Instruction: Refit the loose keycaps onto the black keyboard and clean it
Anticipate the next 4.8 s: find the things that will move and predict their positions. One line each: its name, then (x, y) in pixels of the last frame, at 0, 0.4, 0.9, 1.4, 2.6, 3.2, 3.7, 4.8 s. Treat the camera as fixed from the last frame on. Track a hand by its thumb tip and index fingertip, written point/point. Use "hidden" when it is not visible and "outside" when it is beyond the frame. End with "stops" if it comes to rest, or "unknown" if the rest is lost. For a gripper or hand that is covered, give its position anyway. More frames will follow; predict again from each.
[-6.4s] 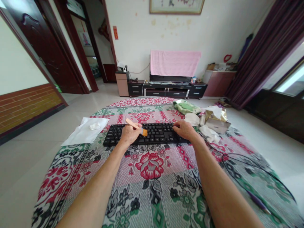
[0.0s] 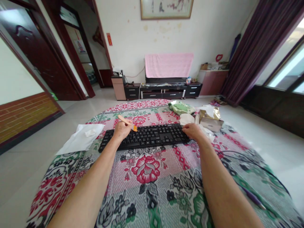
small wooden-handled brush: (128, 123) (107, 121) (126, 122) (140, 125) (176, 117) stops
left hand: (131, 125)/(132, 122) (110, 128)/(110, 126) (129, 123)/(129, 122) (136, 129)/(139, 125) (140, 132)/(141, 127) (140, 133)/(141, 130) (137, 130)/(132, 127) (137, 132)/(132, 131)
right hand: (185, 130)/(182, 131) (185, 130)/(182, 131) (184, 128)/(181, 129) (155, 132)/(151, 123) (179, 118)/(180, 120) (185, 124)/(183, 125) (177, 123)/(175, 124) (207, 129)/(204, 129)

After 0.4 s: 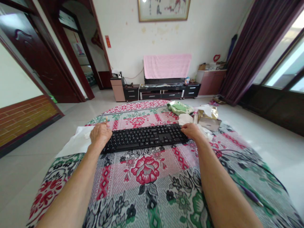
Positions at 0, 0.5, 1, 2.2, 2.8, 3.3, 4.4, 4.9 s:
small wooden-handled brush: (106, 123) (125, 123) (139, 126) (175, 118) stops
white cleaning wipe: (205, 130) (205, 130) (205, 130) (205, 130) (205, 130) (205, 130) (205, 130) (199, 128)
left hand: (109, 129)/(110, 127) (128, 125)/(128, 123) (135, 130)/(138, 126) (139, 133)/(140, 128) (139, 134)/(140, 131) (136, 131)/(132, 128) (136, 133)/(132, 132) (136, 133)/(131, 131)
right hand: (184, 130)/(181, 131) (182, 128)/(179, 129) (153, 132)/(150, 124) (178, 118)/(178, 120) (184, 124)/(182, 125) (175, 124)/(174, 124) (206, 129)/(203, 128) (203, 131)/(203, 132)

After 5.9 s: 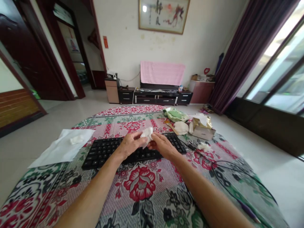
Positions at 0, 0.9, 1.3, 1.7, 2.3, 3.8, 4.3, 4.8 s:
white cleaning wipe: (147, 136) (145, 138) (134, 134) (136, 136) (149, 134) (149, 138) (163, 134) (152, 136)
left hand: (146, 137)/(146, 134) (143, 140)/(146, 142) (118, 137)/(120, 138) (119, 138)/(121, 138) (120, 138)/(121, 139) (120, 138)/(120, 139) (114, 139)/(117, 138) (104, 140)/(108, 138)
right hand: (152, 133)/(149, 138) (148, 139)/(147, 132) (141, 133)/(139, 131) (142, 135)/(142, 138) (152, 134)/(152, 135) (154, 139)/(153, 140) (167, 134)/(165, 133) (158, 136)/(157, 136)

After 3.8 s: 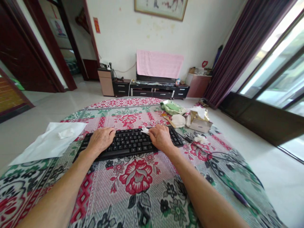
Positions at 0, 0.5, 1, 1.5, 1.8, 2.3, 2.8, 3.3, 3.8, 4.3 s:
white cleaning wipe: (146, 131) (161, 127) (150, 129) (135, 130) (141, 128) (139, 133) (141, 130) (112, 133) (113, 133) (116, 132)
left hand: (114, 131)/(114, 132) (108, 132)/(111, 131) (97, 133)/(102, 132) (92, 134)/(98, 132) (96, 131)/(102, 130) (138, 134)/(139, 132) (139, 129)/(142, 129) (109, 133)/(112, 133) (108, 132)/(112, 133) (113, 132)/(116, 132)
right hand: (151, 132)/(150, 133) (164, 126)/(162, 126) (155, 129)/(154, 129) (141, 129)/(139, 129) (146, 128)/(144, 128) (143, 132)/(138, 128) (147, 128)/(147, 129) (144, 130)/(143, 129) (139, 133)/(137, 130) (139, 133)/(137, 130)

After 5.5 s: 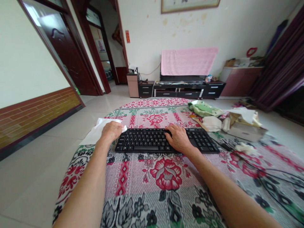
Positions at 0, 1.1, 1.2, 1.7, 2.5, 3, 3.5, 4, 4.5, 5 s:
white cleaning wipe: (124, 129) (141, 134) (137, 134) (126, 133) (125, 132) (144, 133) (151, 133) (155, 132) (160, 133) (153, 134)
left hand: (122, 129)/(123, 129) (139, 134)/(142, 134) (133, 135)/(136, 134) (123, 134)/(125, 133) (123, 134)/(124, 132) (140, 134)/(142, 134) (148, 134)/(150, 134) (152, 133)/(154, 132) (155, 133)/(158, 133) (148, 135)/(152, 123)
right hand: (167, 133)/(165, 130) (166, 133)/(165, 130) (167, 133)/(165, 130) (165, 136)/(166, 130) (171, 151)/(172, 132) (171, 151)/(172, 134) (171, 152)/(172, 134) (171, 153)/(172, 134) (171, 152)/(172, 134) (161, 140)/(158, 130)

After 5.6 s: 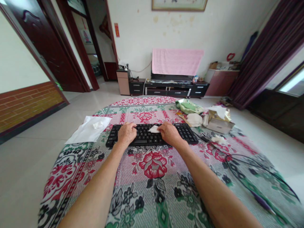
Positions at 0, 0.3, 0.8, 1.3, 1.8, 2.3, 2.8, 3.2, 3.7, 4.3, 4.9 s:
white cleaning wipe: (154, 129) (156, 126) (171, 126) (162, 125) (171, 121) (184, 123) (188, 127) (183, 126) (183, 131) (181, 131) (189, 137)
left hand: (133, 128)/(136, 126) (137, 129)/(139, 128) (139, 129)/(139, 129) stops
right hand: (161, 130)/(158, 131) (164, 128)/(160, 127) (179, 129)/(174, 128) (167, 127)/(164, 126) (177, 124)/(174, 122) (191, 125)/(187, 123) (194, 129)/(190, 128) (191, 130)/(186, 128) (191, 132)/(185, 131) (188, 132)/(184, 131) (199, 137)/(191, 137)

